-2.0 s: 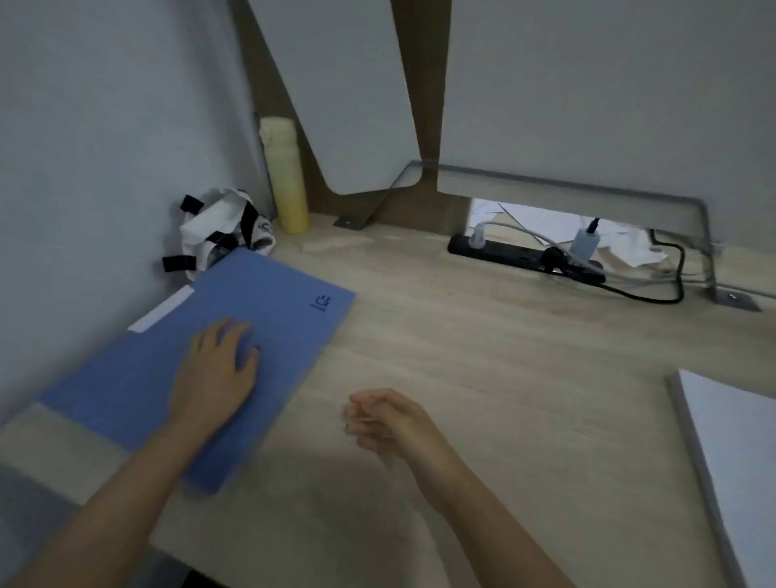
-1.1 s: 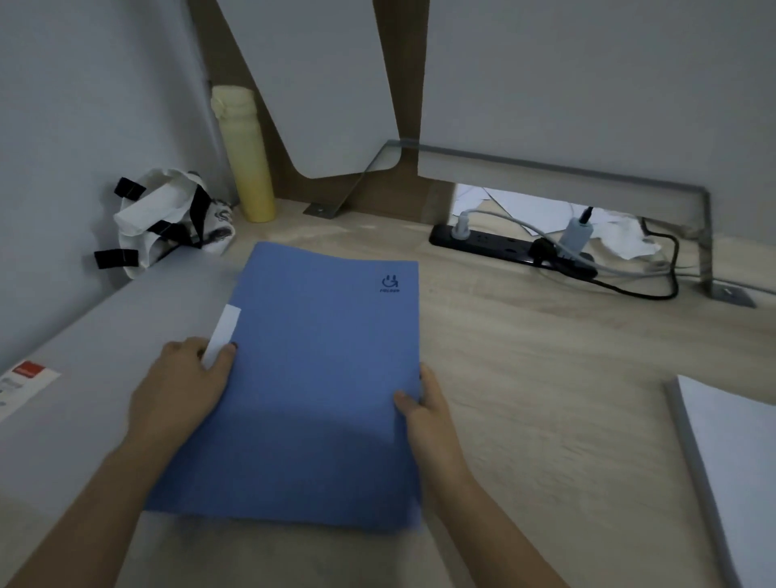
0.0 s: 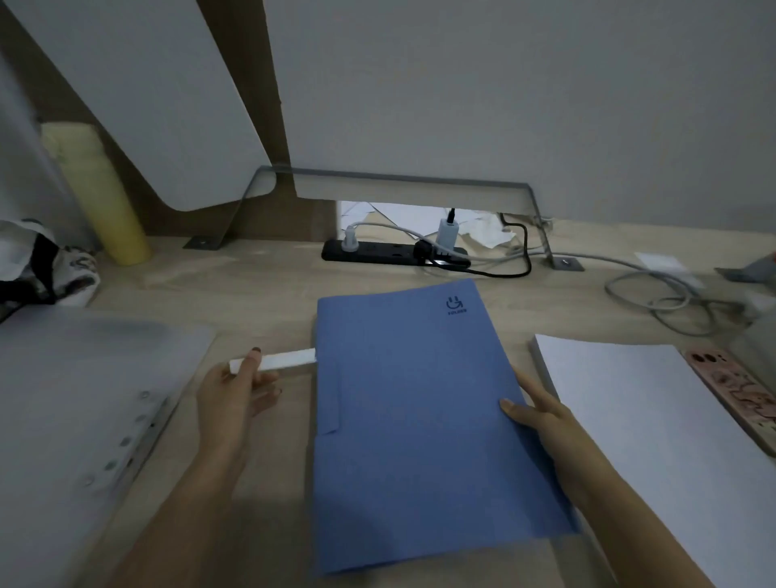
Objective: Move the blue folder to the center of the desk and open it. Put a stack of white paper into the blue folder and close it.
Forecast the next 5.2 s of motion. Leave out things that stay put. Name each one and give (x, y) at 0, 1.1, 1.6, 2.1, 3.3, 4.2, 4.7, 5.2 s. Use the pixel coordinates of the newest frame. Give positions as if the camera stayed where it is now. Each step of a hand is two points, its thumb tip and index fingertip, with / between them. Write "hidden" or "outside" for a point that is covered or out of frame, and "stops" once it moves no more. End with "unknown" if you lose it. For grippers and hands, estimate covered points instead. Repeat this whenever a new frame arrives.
blue folder: (424, 415) (451, 432) (427, 425) (345, 415) (367, 437) (344, 443) stops
stack of white paper: (667, 443) (667, 443) (667, 443) (667, 443) (667, 443) (667, 443) (667, 443) (702, 466)
left hand: (258, 349)/(263, 359) (377, 419)/(362, 385) (343, 397)/(361, 391) outside/(59, 410) (378, 400)/(356, 375) (438, 405)/(407, 355) (576, 435)/(592, 440) (583, 434)/(592, 438)
right hand: (498, 403)/(490, 362) (555, 375)/(506, 384) unknown

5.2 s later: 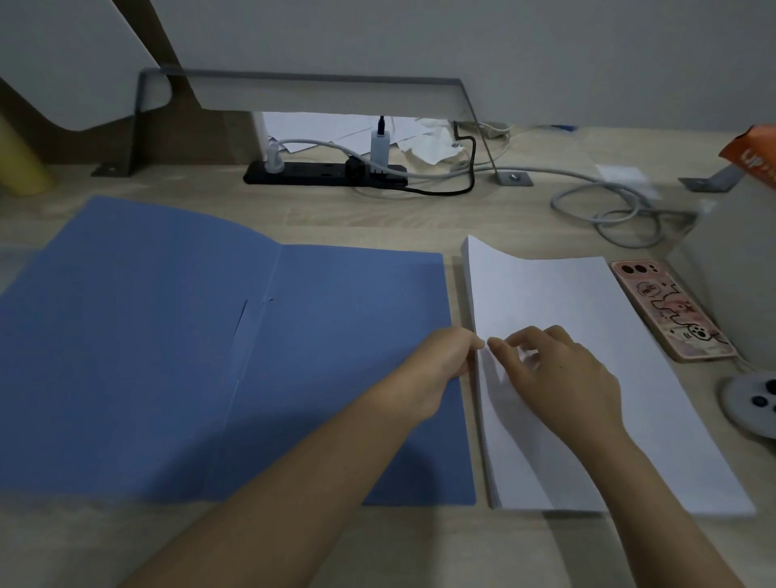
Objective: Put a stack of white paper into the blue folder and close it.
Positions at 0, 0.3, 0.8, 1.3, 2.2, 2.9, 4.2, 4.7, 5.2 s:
blue folder: (249, 364) (249, 364) (249, 364) (249, 364) (249, 364) (249, 364) (376, 340) (375, 360) (353, 367)
stack of white paper: (588, 370) (589, 370) (592, 371) (599, 372) (449, 358) (351, 371) hidden hidden hidden
left hand: (476, 345)/(489, 349) (473, 353)/(498, 350) (485, 359)/(503, 332) (504, 344)/(505, 336) (354, 337)/(367, 317) (126, 518)/(141, 522) (265, 509)/(239, 401) (246, 400)/(258, 387) (240, 417)/(259, 410)
right hand: (491, 333)/(507, 329) (486, 338)/(508, 332) (499, 338)/(509, 335) (518, 338)/(512, 357) (536, 393)/(513, 377) (423, 384)/(409, 384) unknown

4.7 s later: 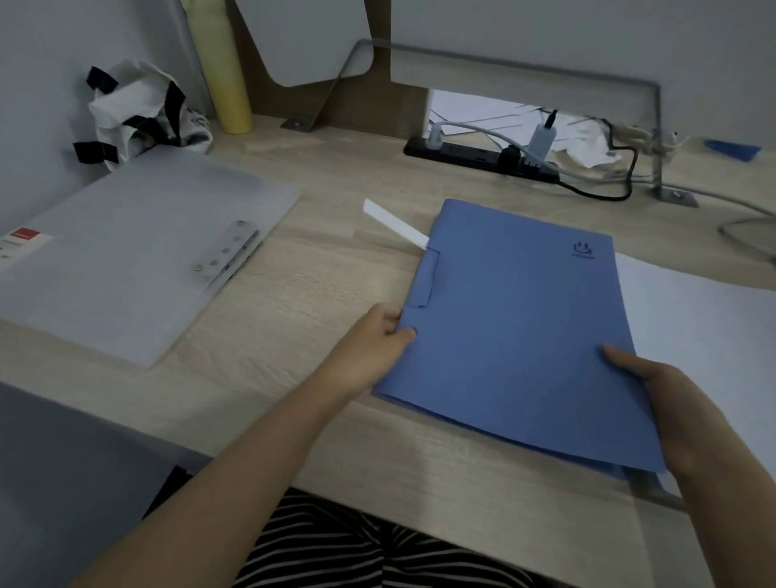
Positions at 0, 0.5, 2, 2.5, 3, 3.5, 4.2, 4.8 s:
blue folder: (521, 330) (490, 334) (487, 339) (491, 340) (489, 339) (492, 335) (486, 328) (383, 316)
left hand: (419, 327)/(428, 320) (408, 340)/(415, 343) (408, 288)/(406, 306) (410, 287)/(395, 297) (411, 270)/(380, 261) (411, 261)/(409, 278) (416, 292)/(424, 275) (323, 282)/(309, 244)
right hand: (594, 348)/(582, 360) (521, 292)/(524, 247) (447, 308)/(441, 273) (432, 307)/(418, 276) (429, 307)/(415, 278) (434, 306)/(437, 264) (447, 287)/(449, 258) (454, 308)/(469, 281)

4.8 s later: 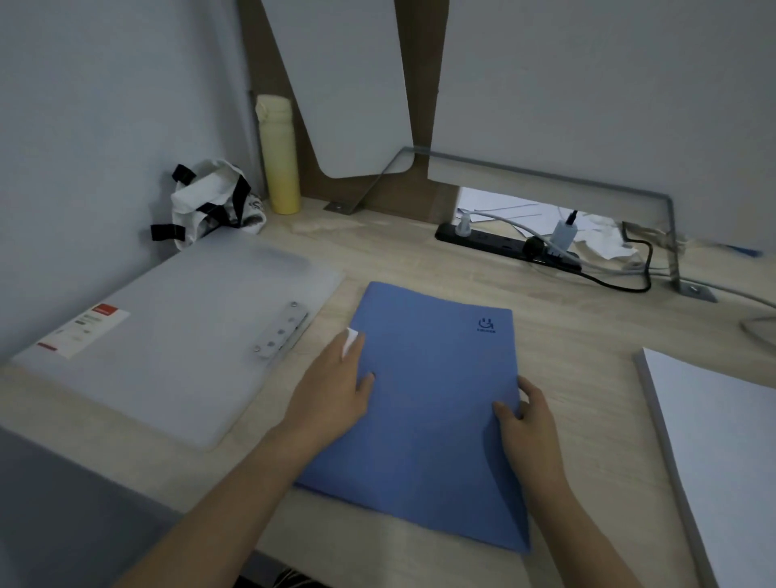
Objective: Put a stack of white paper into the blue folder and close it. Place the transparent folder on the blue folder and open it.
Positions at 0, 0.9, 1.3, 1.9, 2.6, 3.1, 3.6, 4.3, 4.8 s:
blue folder: (430, 406) (379, 385) stops
transparent folder with metal clips: (188, 330) (200, 335) (213, 334) (492, 399) (568, 402) (429, 386) (428, 399) (432, 397) (435, 401)
left hand: (372, 367)/(359, 328) (157, 309)/(113, 291) (147, 293)/(128, 326) (418, 355)/(408, 375) (476, 373)/(475, 372) unknown
right hand: (497, 401)/(509, 372) (259, 363)/(259, 351) (285, 346)/(294, 315) (583, 444)/(594, 403) (757, 364)/(678, 305) (400, 402)/(404, 356) (407, 432)/(391, 384) (433, 409)/(439, 374) (521, 411)/(527, 376)

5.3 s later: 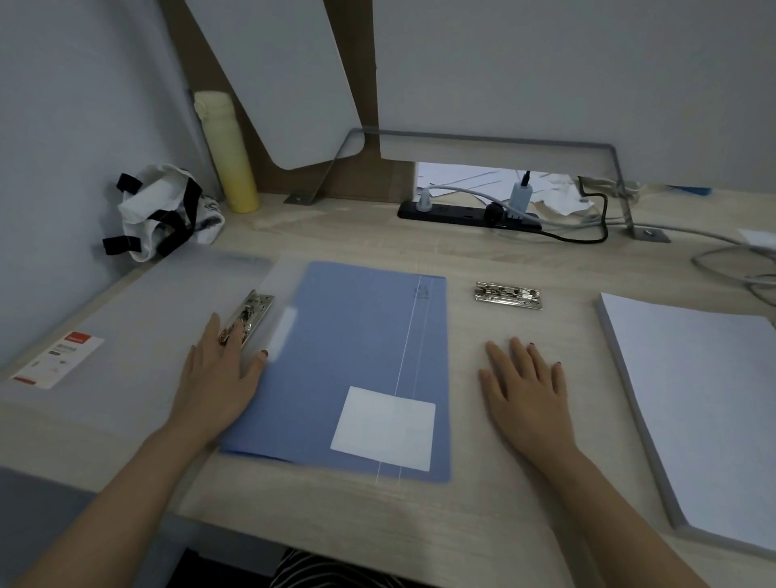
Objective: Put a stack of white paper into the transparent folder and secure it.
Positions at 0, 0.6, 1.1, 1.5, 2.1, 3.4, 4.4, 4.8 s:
stack of white paper: (701, 412) (701, 412) (701, 412) (745, 434) (752, 430) (738, 430) (731, 429) (714, 412)
left hand: (262, 350)/(239, 313) (611, 334)/(617, 321) (641, 363)/(649, 364) (680, 357)/(714, 378) (682, 348)/(710, 362) (709, 400)/(664, 377) (668, 383)/(648, 365) (638, 353)/(634, 330)
right hand: (486, 366)/(491, 335) (688, 392)/(675, 381) (690, 386)/(678, 382) (671, 378)/(674, 377) (681, 378)/(674, 382) (724, 382)/(697, 395) (717, 394)/(694, 405) (768, 362)/(775, 337)

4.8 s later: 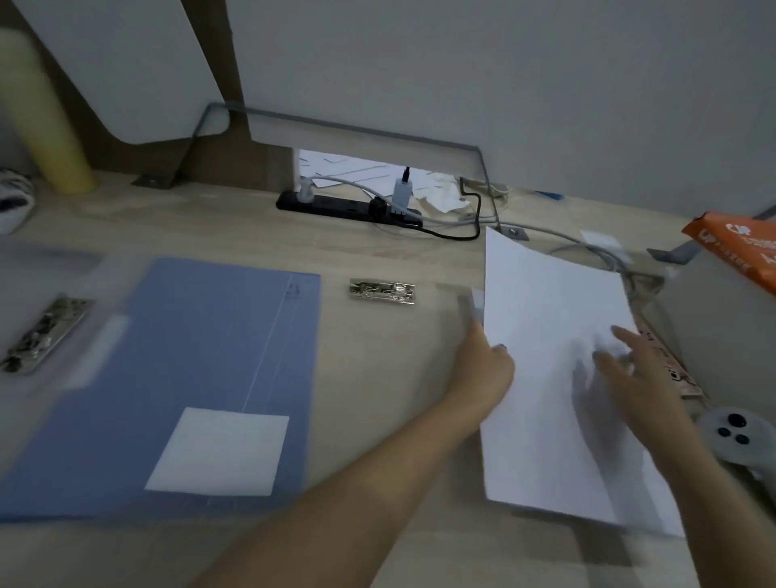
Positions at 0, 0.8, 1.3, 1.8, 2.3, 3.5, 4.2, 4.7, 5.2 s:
stack of white paper: (564, 388) (377, 419) (381, 412) (385, 420) (377, 423) (374, 419) (379, 423) stops
left hand: (494, 347)/(493, 324) (280, 369)/(264, 387) (291, 360)/(275, 386) (292, 365)/(278, 386) (291, 364)/(279, 385) (294, 365)/(279, 384) (296, 366)/(279, 385) stops
right hand: (590, 347)/(597, 325) (450, 374)/(449, 375) (452, 365)/(446, 374) (463, 377)/(461, 383) (396, 330)/(402, 297) (416, 295)/(436, 266) (394, 292)/(400, 258) (471, 353)/(478, 371) (461, 359)/(465, 370)

